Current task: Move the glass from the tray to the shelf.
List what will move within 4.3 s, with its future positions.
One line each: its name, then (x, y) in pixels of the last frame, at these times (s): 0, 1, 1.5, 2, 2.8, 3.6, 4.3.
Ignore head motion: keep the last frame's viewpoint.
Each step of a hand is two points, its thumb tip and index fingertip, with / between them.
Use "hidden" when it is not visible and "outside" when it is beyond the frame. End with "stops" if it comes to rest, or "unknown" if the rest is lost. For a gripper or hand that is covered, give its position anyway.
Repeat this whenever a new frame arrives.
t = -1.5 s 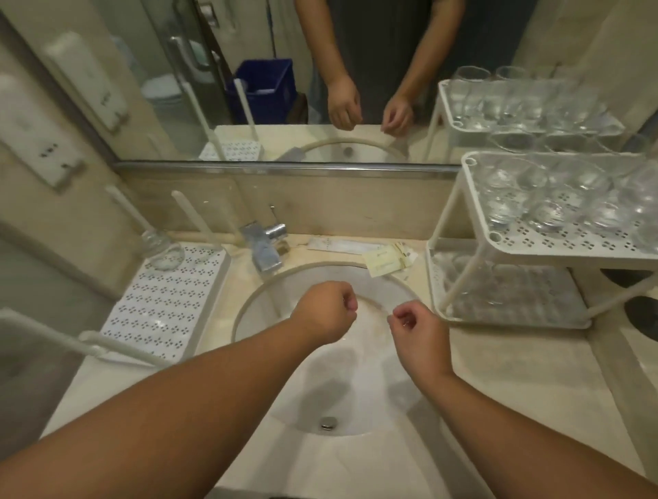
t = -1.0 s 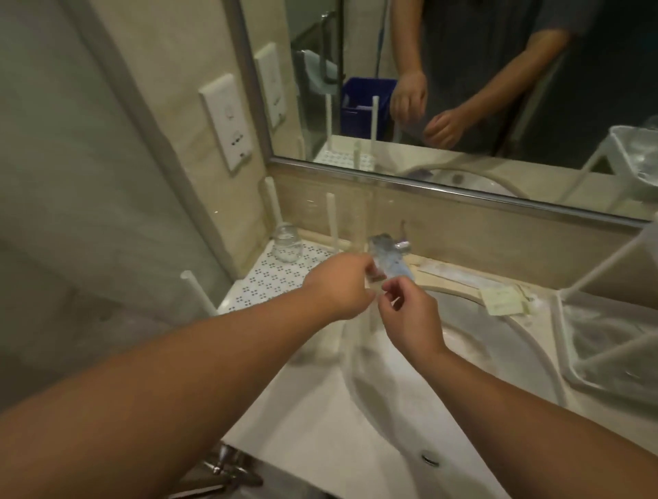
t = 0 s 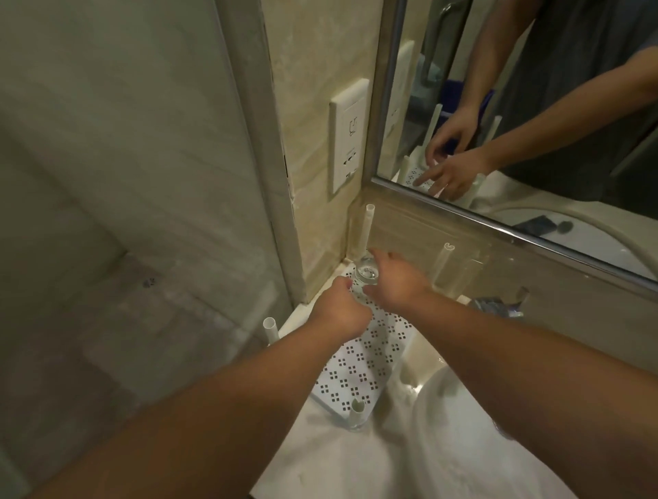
clear drinking glass: (366, 274) (362, 291) (372, 268) (380, 266) (426, 265) outside outside
left hand: (361, 309)/(351, 277) (352, 323)/(344, 304) (339, 297)/(366, 322) (359, 236)/(416, 299) (461, 309)/(419, 236) outside outside
right hand: (363, 287)/(369, 248) (363, 304)/(349, 279) (373, 288)/(350, 253) (369, 298)/(361, 251) (408, 323)/(474, 240) (637, 448)/outside outside

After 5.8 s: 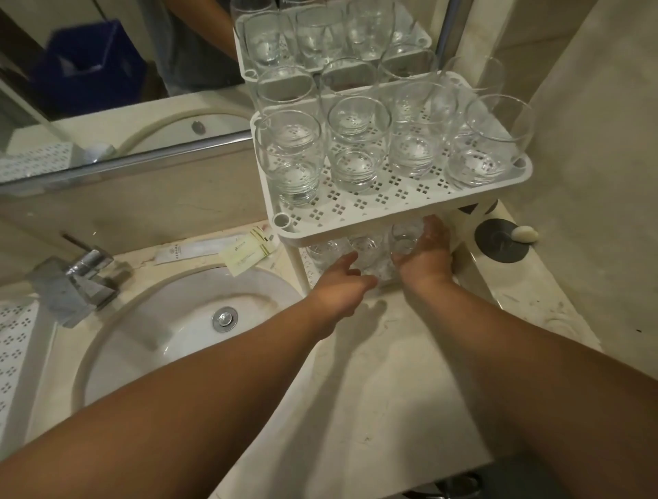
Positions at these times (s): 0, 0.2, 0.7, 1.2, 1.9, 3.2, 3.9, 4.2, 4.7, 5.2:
clear drinking glass: (487, 142) (487, 142) (487, 142) (487, 142) (487, 142) (487, 142) (487, 126) (485, 145) (405, 261) (357, 291)
left hand: (375, 274)/(354, 248) (371, 277)/(351, 250) (364, 284)/(346, 257) (361, 293)/(341, 257) (275, 346)/(272, 300) (429, 182)/(436, 142) (427, 176)/(430, 136) (468, 209)/(432, 103) (354, 319)/(367, 265) (338, 332)/(332, 291)
right hand: (394, 247)/(426, 216) (392, 245)/(422, 218) (383, 253)/(417, 227) (379, 259)/(422, 226) (304, 329)/(329, 287) (449, 151)/(537, 63) (459, 132)/(543, 64) (449, 154)/(543, 71) (352, 308)/(418, 231) (332, 322)/(359, 266)

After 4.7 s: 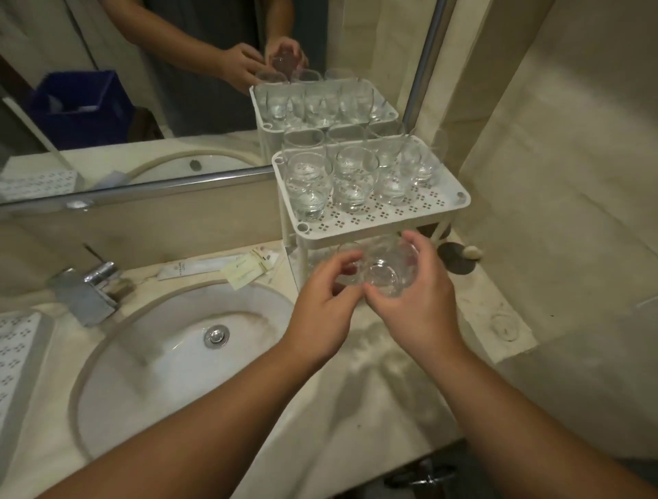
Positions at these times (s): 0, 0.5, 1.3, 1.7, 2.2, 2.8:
clear drinking glass: (388, 266) (344, 294) (332, 295) (327, 289) (330, 282) (327, 278)
left hand: (363, 289)/(370, 254) (342, 315)/(334, 288) (331, 297)/(332, 286) (325, 286)/(317, 287) (325, 287)/(322, 293) (320, 283)/(316, 288)
right hand: (359, 286)/(402, 232) (332, 316)/(352, 271) (323, 315)/(331, 270) (321, 307)/(329, 266) (325, 299)/(330, 260) (324, 290)/(329, 256)

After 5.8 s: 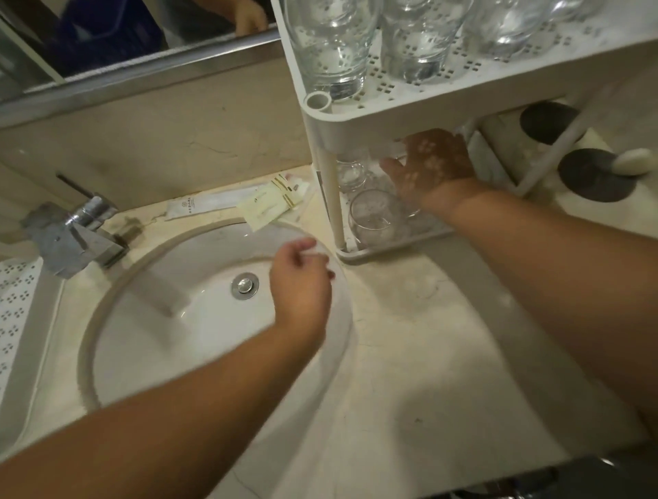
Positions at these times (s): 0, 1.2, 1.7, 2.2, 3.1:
clear drinking glass: (462, 178) (462, 178) (462, 178) (465, 174) (470, 167)
clear drinking glass: (403, 180) (411, 166) (410, 159) (409, 152) (400, 151)
left hand: (314, 259)/(315, 239) (424, 207)/(409, 177) unknown
right hand: (380, 153)/(394, 144) (402, 181)/(420, 145) unknown

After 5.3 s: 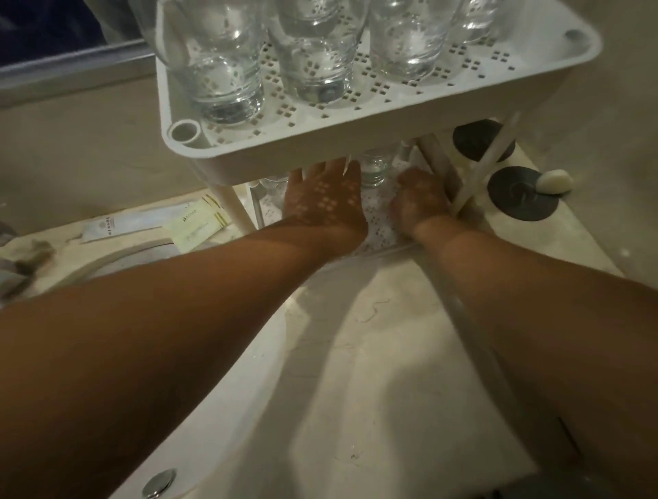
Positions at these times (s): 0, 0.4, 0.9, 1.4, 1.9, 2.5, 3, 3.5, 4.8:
clear drinking glass: (478, 19) (478, 19) (478, 19) (478, 19) (478, 19) (478, 19) outside outside (373, 226)
left hand: (353, 205)/(355, 152) (350, 213)/(356, 173) (357, 228)/(357, 191) (374, 252)/(381, 212) (494, 92)/(513, 45) outside outside unknown
right hand: (398, 191)/(402, 180) (385, 219)/(376, 204) (380, 226)/(376, 198) (431, 222)/(410, 192) outside outside outside unknown

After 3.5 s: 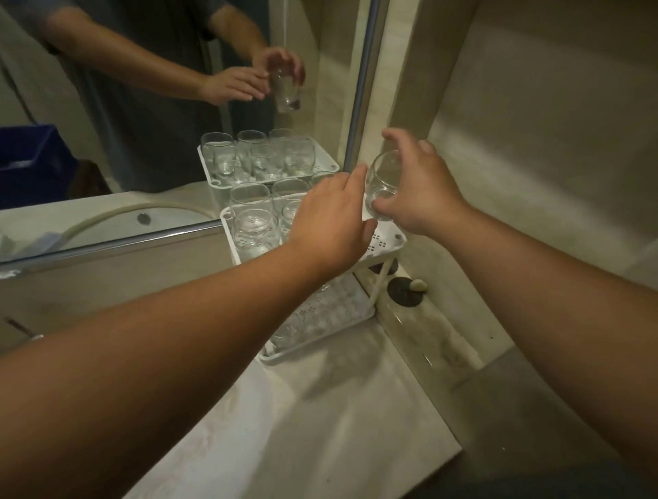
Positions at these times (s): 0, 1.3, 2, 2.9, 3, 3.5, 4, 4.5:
clear drinking glass: (387, 185) (324, 316) (312, 316) hidden hidden hidden hidden hidden
left hand: (375, 213)/(361, 155) (301, 341)/(293, 332) (300, 334)/(277, 318) (356, 276)/(352, 267) (364, 259)/(361, 251) (347, 222)/(326, 211) (344, 219)/(329, 214) (351, 221)/(338, 217)
right hand: (375, 202)/(385, 131) (315, 328)/(319, 293) (302, 331)/(306, 296) (358, 277)/(357, 259) (364, 266)/(363, 242) (338, 227)/(346, 182) (329, 225)/(344, 186) (332, 221)/(354, 184)

